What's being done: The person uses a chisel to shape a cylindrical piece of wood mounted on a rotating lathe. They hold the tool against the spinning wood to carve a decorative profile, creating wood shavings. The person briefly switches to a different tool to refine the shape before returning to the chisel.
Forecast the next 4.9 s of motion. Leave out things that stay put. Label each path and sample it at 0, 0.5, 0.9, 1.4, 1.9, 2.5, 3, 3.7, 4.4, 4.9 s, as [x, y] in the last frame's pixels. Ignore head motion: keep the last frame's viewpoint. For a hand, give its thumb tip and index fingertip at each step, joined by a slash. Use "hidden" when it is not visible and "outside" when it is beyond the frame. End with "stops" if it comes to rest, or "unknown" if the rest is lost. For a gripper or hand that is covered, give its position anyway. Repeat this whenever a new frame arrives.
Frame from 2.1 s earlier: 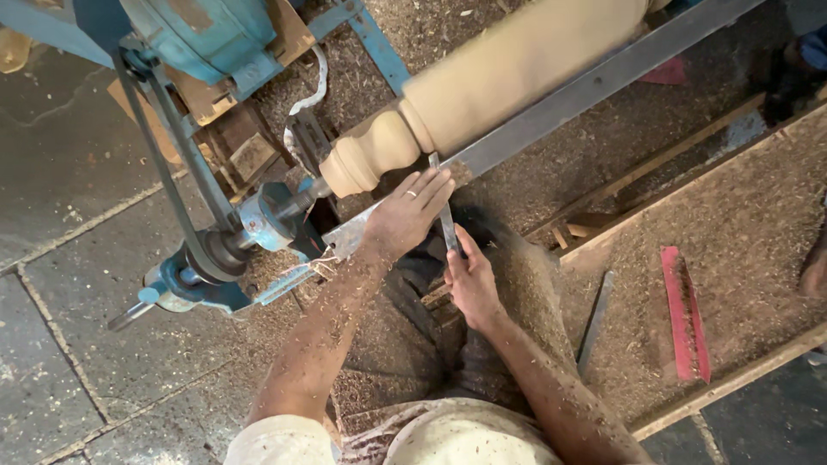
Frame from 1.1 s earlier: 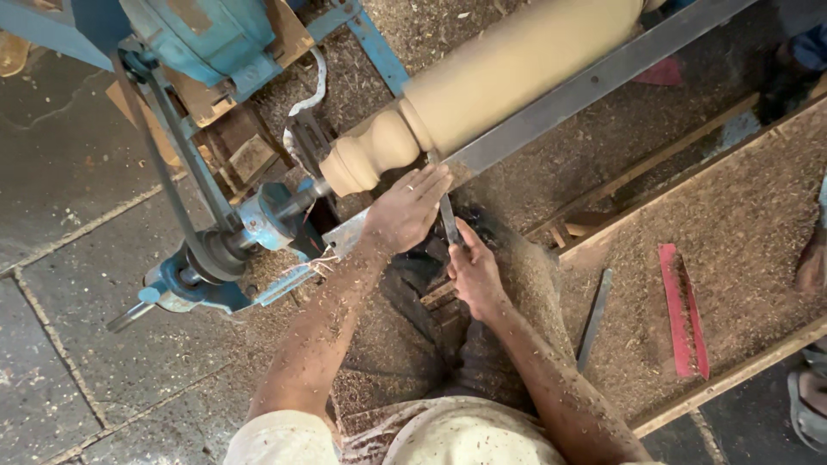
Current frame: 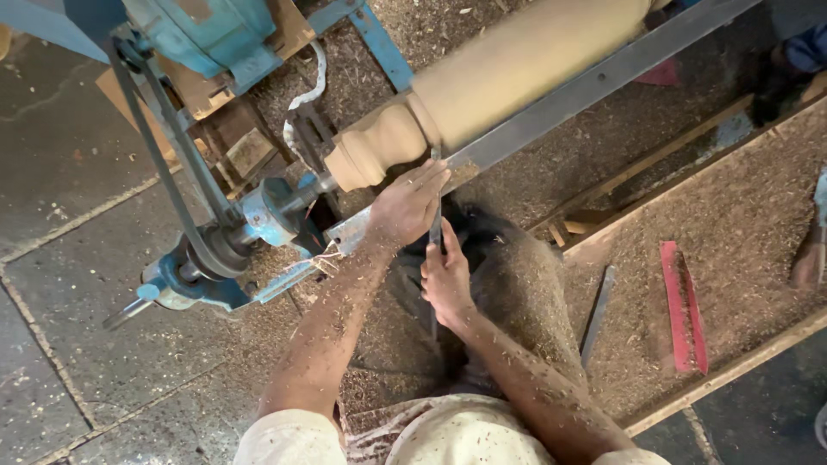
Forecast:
narrow flat steel chisel: [435, 232] [464, 225] [481, 206] [472, 213] [455, 220] [419, 242] [439, 234] [479, 210] [485, 202] [471, 213]
left hand: [436, 194]/[445, 171] [439, 200]/[442, 178] [443, 204]/[447, 170] [440, 199]/[443, 168] [441, 193]/[440, 167] [434, 192]/[434, 170] [439, 197]/[439, 175] [452, 213]/[453, 170] [450, 214]/[452, 167] [452, 207]/[447, 169]
right hand: [428, 247]/[437, 219] [475, 244]/[459, 240] [494, 221]/[485, 200] [480, 228]/[472, 206] [457, 238]/[455, 213] [410, 241]/[413, 223] [435, 242]/[440, 222] [487, 227]/[477, 207] [498, 219]/[488, 199] [477, 234]/[471, 214]

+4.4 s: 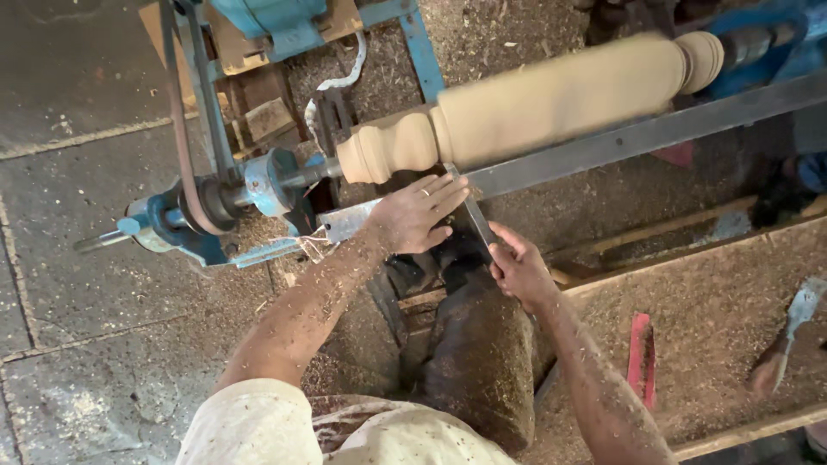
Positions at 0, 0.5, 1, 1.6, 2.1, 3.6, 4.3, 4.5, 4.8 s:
narrow flat steel chisel: [482, 229] [466, 235] [437, 248] [415, 252] [414, 250] [482, 229] [481, 217] stops
left hand: [446, 230]/[461, 186] [450, 224]/[456, 186] [448, 217]/[449, 184] [444, 215]/[445, 184] [443, 209]/[445, 193] [448, 234]/[464, 192] [444, 235]/[461, 185] stops
right hand: [490, 248]/[485, 226] [467, 257]/[465, 236] [429, 256]/[440, 236] [411, 247]/[423, 231] [408, 246]/[419, 230] [490, 249]/[485, 229] [487, 226]/[479, 214] [488, 223]/[483, 209] [492, 222]/[490, 207]

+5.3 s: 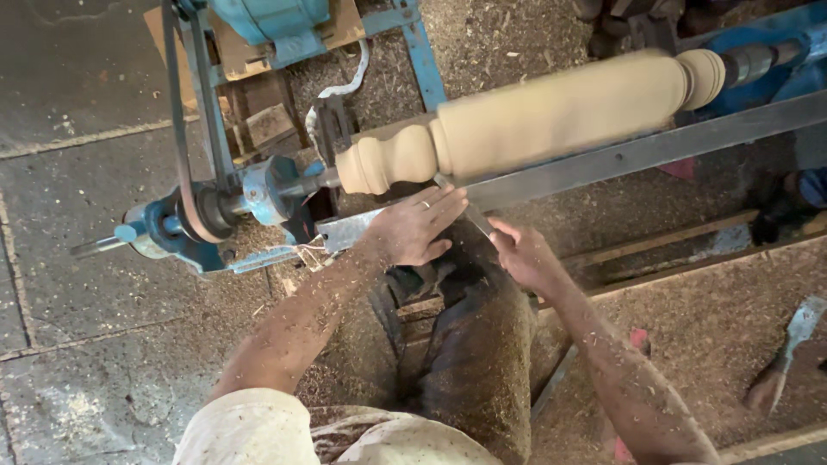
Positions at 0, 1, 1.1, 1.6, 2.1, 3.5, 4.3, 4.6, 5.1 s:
narrow flat steel chisel: [483, 225] [463, 239] [458, 241] [443, 260] [663, 419] [559, 401] stops
wide chisel with wooden handle: [787, 354] [787, 354] [787, 354] [787, 354] [787, 354] [495, 288] [462, 237] [457, 242] [440, 252]
left hand: [445, 246]/[460, 200] [449, 241]/[454, 202] [449, 241]/[452, 202] [452, 236]/[450, 204] [446, 259]/[448, 238] [466, 278]/[469, 253] [408, 240]/[427, 210] [408, 239]/[425, 211] [406, 239]/[420, 207]
right hand: [494, 236]/[490, 222] [480, 247]/[480, 229] [476, 249]/[477, 232] [453, 259]/[458, 242] [583, 390]/[604, 375] [499, 336]/[508, 329] [477, 283]/[484, 247] [469, 297]/[477, 259] [436, 304]/[454, 266]

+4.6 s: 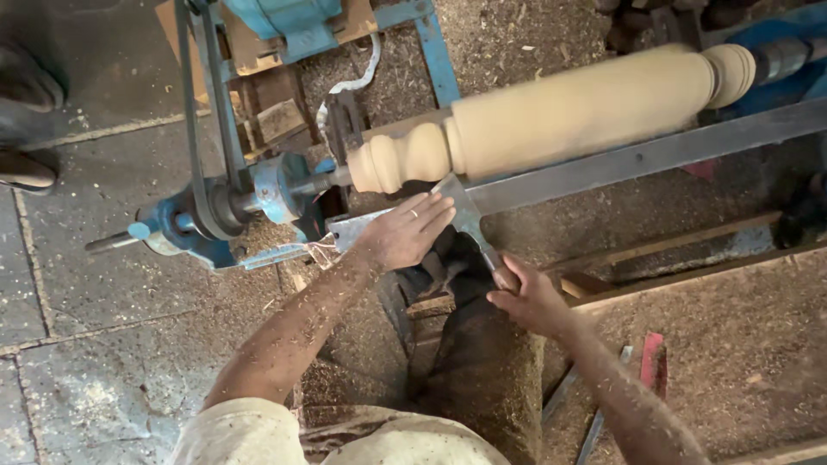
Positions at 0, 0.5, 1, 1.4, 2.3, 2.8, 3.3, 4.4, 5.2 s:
wide chisel with wooden handle: [481, 240] [464, 250] [444, 252] [432, 256] [448, 255] [468, 247] [491, 233] [459, 252] [435, 265]
right hand: [492, 296]/[499, 256] [458, 303]/[476, 264] [431, 303]/[449, 266] [411, 304]/[436, 272] [438, 304]/[451, 266] [474, 301]/[479, 259] [512, 284]/[508, 238] [455, 305]/[473, 257] [417, 306]/[441, 262]

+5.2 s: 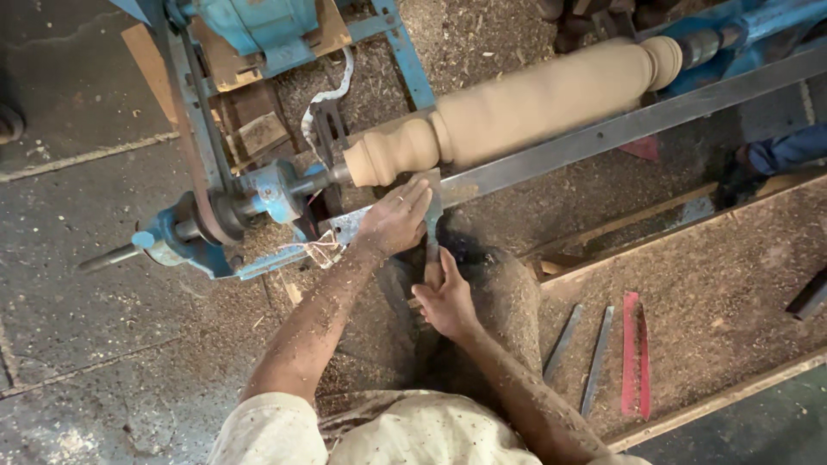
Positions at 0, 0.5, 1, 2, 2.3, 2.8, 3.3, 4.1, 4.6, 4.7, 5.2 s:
narrow flat steel chisel: [562, 342] [562, 342] [562, 342] [452, 258] [449, 245] [453, 238] [459, 235] [461, 232] [458, 238] stops
wide chisel with wooden handle: [432, 238] [563, 275] [710, 377] [683, 341] stops
left hand: [419, 222]/[426, 190] [421, 176]/[416, 159] [420, 146]/[414, 106] [423, 226]/[451, 209] [430, 215]/[452, 194] [430, 217]/[446, 192] stops
right hand: [415, 288]/[432, 247] [537, 310]/[543, 302] [662, 376]/[675, 384] [455, 280]/[451, 279] [454, 275]/[453, 256] [460, 270]/[459, 245] [471, 267]/[468, 242] [476, 264]/[472, 236] [465, 270]/[466, 244] stops

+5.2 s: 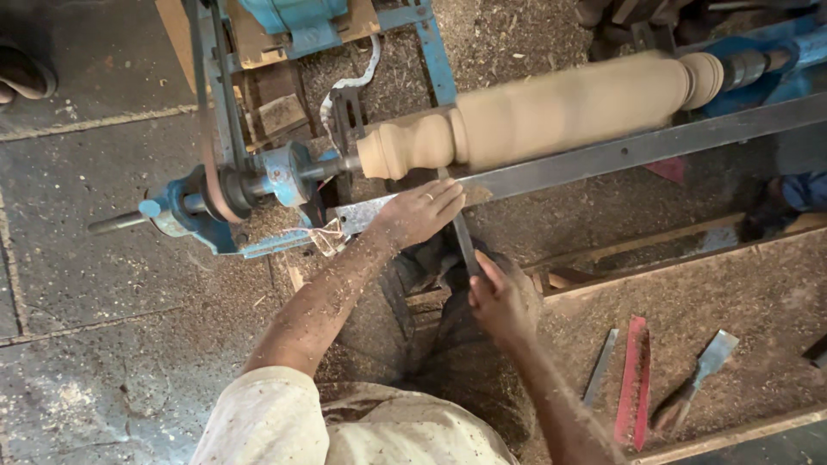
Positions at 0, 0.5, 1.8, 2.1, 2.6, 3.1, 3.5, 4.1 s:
right hand: [472, 279]/[472, 253] [451, 283]/[456, 257] [455, 285]/[460, 260] [455, 283]/[459, 258] [471, 279]/[471, 252] [480, 274]/[477, 245] [481, 272]/[479, 244] [457, 282]/[460, 255]

